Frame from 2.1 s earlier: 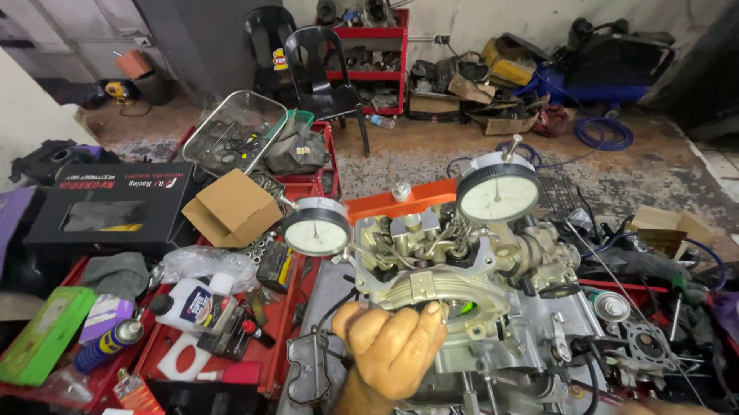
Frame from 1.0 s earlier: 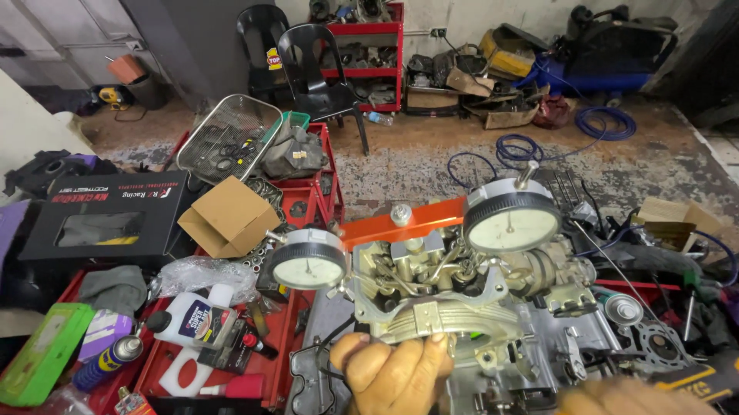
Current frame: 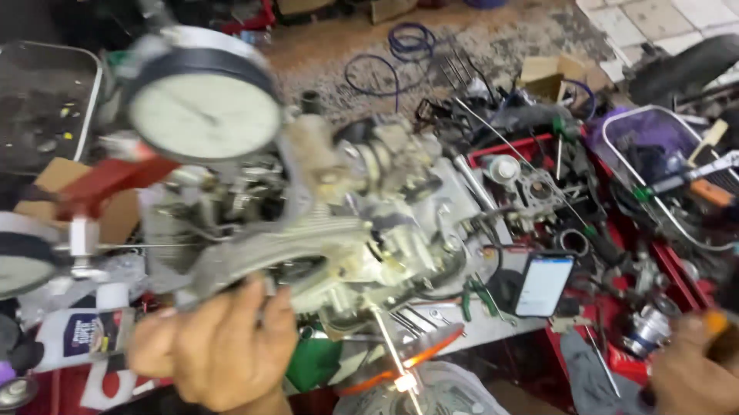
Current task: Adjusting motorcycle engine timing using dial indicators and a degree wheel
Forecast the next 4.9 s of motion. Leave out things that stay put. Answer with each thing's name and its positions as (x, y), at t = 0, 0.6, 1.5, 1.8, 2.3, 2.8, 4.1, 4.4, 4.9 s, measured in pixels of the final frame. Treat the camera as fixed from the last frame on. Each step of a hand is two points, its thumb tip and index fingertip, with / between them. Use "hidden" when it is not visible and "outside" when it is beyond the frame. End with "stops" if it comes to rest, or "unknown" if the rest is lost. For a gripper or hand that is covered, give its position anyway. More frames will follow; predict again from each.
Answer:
hammer with orange and black handle: (716, 332) (597, 363) hidden hidden hidden hidden hidden hidden hidden
small chrome ratchet: hidden (264, 284) (302, 312) (314, 320) (230, 326) (255, 316) (285, 284) (275, 285) (280, 276)
left hand: (284, 300)/(257, 285) (280, 298)/(253, 279) (256, 322)/(214, 311) (214, 378)/(186, 316) (149, 373)/(181, 296) (180, 354)/(182, 295) (216, 311)/(245, 287) (217, 310)/(244, 278) (202, 312)/(245, 278)
right hand: (692, 320)/(673, 347) (594, 362)/(598, 352) unknown

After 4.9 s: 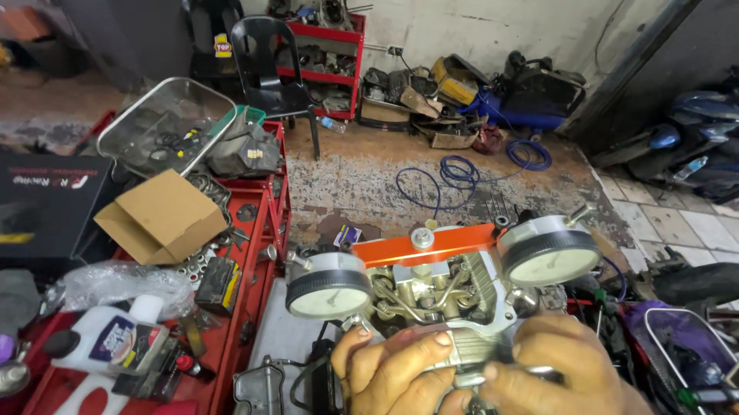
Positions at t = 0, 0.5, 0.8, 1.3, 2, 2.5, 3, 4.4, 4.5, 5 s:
small chrome ratchet: (491, 375) (472, 376) (478, 381) (479, 384) (480, 385) (478, 384) (490, 382) (479, 408) outside outside
left hand: (461, 389)/(460, 365) (462, 381)/(460, 365) (467, 387)/(465, 368) (467, 400)/(457, 378) (466, 390)/(458, 379) (465, 379)/(456, 378) (472, 396)/(471, 371) outside outside (485, 386)/(484, 381)
right hand: (483, 394)/(496, 368) (496, 396)/(476, 380) (496, 397)/(502, 367) (497, 385)/(506, 369) (492, 386)/(510, 367) (496, 371)/(513, 362) (494, 414)/(519, 367) outside outside outside

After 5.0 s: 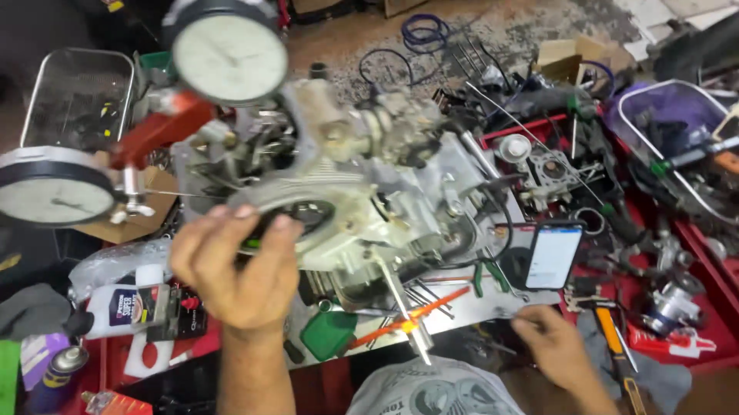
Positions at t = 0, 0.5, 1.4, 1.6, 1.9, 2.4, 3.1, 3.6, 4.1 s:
small chrome ratchet: (508, 315) (468, 304) stops
silver combination wrench: hidden hidden hidden hidden hidden (314, 376) (370, 408) (471, 382) (463, 358)
left hand: (294, 223)/(284, 219) (297, 255)/(278, 232) (361, 324)/(365, 305) (361, 322)/(364, 308) (357, 328)/(358, 321) (302, 389)/(290, 397) outside (389, 311)/(384, 311) (365, 382)/(357, 377)
right hand: (517, 321)/(516, 317) (474, 314)/(474, 307) (470, 342)/(473, 318) (458, 342)/(463, 318) (462, 341)/(473, 318) (499, 293)/(508, 276) (467, 370)/(463, 350) (506, 401)/(509, 394) (498, 375)/(501, 369)

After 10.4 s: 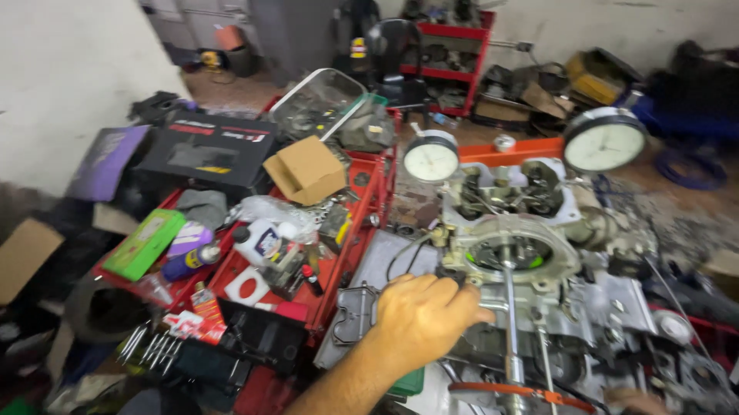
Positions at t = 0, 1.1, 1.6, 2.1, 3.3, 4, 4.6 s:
socket wrench with long extension: (506, 305) (463, 303) stops
left hand: (501, 310)/(461, 302) (472, 307)/(434, 312) stops

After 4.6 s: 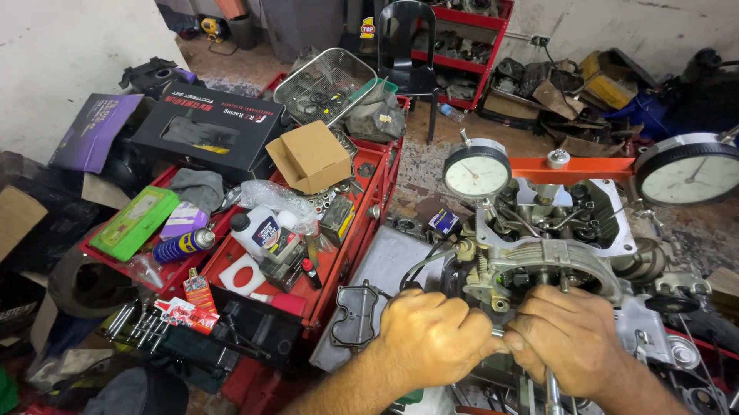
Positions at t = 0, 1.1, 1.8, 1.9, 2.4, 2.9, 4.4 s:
orange-rimmed degree wheel: hidden (549, 408) outside (525, 414) outside (529, 414) (529, 403)
socket wrench with long extension: (499, 332) (498, 324) (499, 354) (501, 315) (520, 311) (521, 312) (521, 303)
left hand: (508, 336)/(463, 336) (515, 343)/(467, 339) (495, 347)/(450, 324) (494, 328)/(444, 313) (507, 331)/(457, 300) (511, 328)/(465, 302) (512, 316)/(466, 289)
right hand: (511, 335)/(520, 335) (510, 375)/(512, 333) outside outside/(591, 400) outside/(587, 405) (602, 406)/(587, 399) (605, 400)/(590, 389)

